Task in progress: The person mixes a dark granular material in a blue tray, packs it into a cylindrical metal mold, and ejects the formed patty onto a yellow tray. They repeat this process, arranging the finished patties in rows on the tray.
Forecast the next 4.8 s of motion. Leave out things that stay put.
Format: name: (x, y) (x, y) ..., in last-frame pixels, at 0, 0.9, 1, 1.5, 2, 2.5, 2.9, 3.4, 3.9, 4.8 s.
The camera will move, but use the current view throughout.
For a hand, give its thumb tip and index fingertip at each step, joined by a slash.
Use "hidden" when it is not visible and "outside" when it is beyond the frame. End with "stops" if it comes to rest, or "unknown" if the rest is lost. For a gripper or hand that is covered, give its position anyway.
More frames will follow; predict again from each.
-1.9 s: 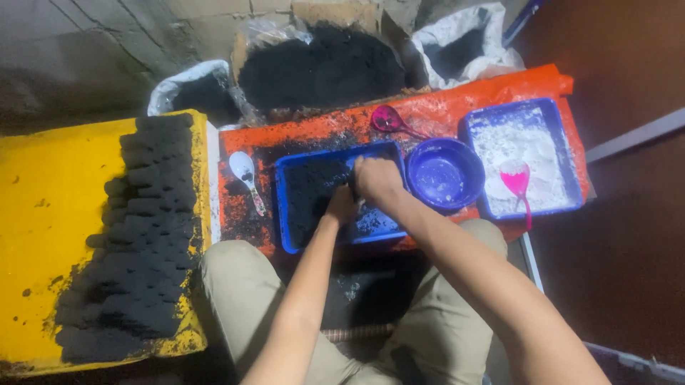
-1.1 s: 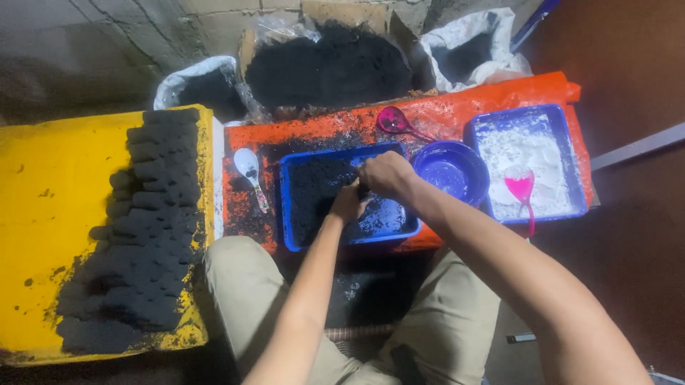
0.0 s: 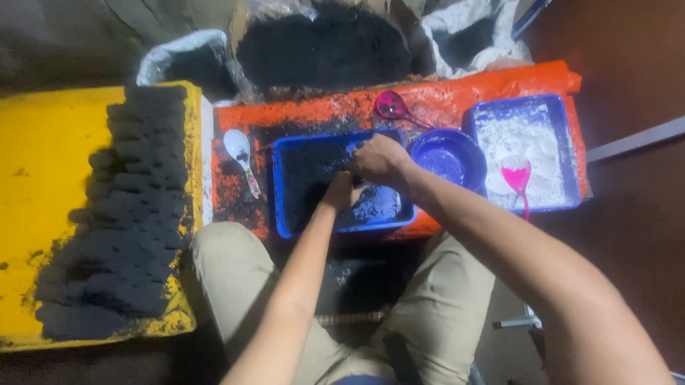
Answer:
left hand: (367, 186)/(365, 186) (366, 184)/(362, 170) (366, 184)/(363, 179) (364, 187)/(361, 184) (362, 184)/(362, 181) (363, 185)/(361, 189) (364, 189)/(360, 184) stops

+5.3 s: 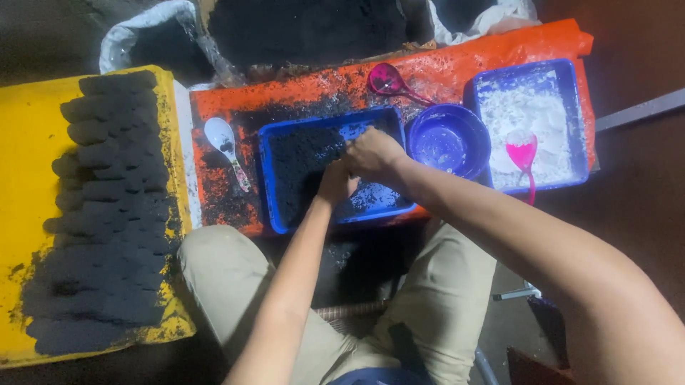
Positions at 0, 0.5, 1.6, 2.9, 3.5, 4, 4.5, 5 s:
right hand: (354, 168)/(364, 163) (360, 163)/(365, 162) (361, 157)/(364, 163) (358, 157)/(362, 160) (354, 162)/(363, 156) (357, 155)/(368, 164) (350, 153)/(361, 145) (361, 149)/(363, 155)

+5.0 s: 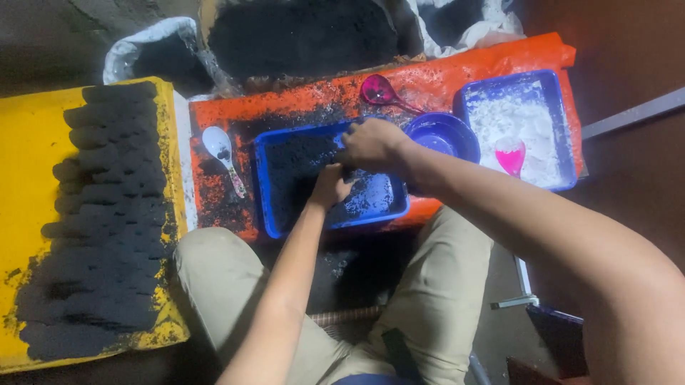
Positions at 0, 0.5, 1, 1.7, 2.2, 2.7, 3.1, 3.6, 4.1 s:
cylindrical metal mold: (344, 178) (348, 174) (348, 171) (316, 174) (318, 168) (319, 168) (320, 169) (320, 169) (333, 174)
black-handled plunger: (348, 169) (347, 163) (356, 160) (362, 170) (363, 166) (365, 168) (366, 170) stops
left hand: (360, 178)/(356, 172) (354, 179)/(355, 172) (352, 176)/(354, 159) (330, 166)/(333, 167) (336, 158)/(335, 164) (336, 157)/(335, 167) (337, 159)/(335, 168) (339, 161)/(338, 169) (349, 167)/(350, 174)
right hand: (351, 151)/(354, 156) (352, 151)/(355, 160) (364, 156)/(368, 153) (370, 179)/(367, 164) (369, 172)/(369, 165) (372, 177)/(370, 168) (375, 176)/(371, 169) (373, 177)/(370, 171) (360, 185)/(363, 178)

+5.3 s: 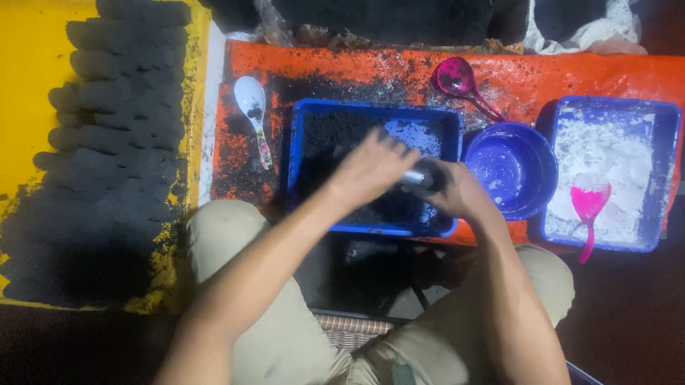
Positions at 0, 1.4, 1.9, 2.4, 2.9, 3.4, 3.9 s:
cylindrical metal mold: (394, 173) (410, 170) (410, 170) (414, 169) (409, 170) (417, 166) (395, 186)
black-handled plunger: (433, 178) (459, 177) (459, 177) (462, 177) (457, 178) (462, 174) (432, 187)
dark cylindrical patty: hidden (352, 157) (352, 157) (355, 155) (354, 157) (346, 144) (352, 152)
left hand: (389, 174)/(412, 153) (349, 175)/(369, 148) (346, 176)/(368, 149) (341, 172)/(363, 143) (347, 173)/(369, 146) (342, 162)/(356, 131) (351, 173)/(373, 154)
right hand: (410, 190)/(415, 173) (432, 194)/(431, 169) (434, 196)/(431, 170) (437, 195)/(436, 167) (432, 196)/(430, 171) (445, 198)/(445, 174) (428, 206)/(430, 193)

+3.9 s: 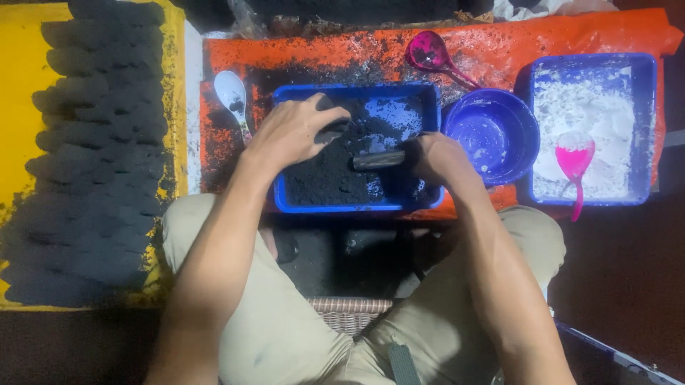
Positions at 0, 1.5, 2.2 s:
dark cylindrical patty: (324, 120) (364, 142) (377, 153)
left hand: (327, 141)/(345, 119) (341, 161)/(361, 133) (357, 153)/(365, 136)
right hand: (410, 173)/(411, 161) (371, 151)/(371, 141) (382, 158)/(375, 141)

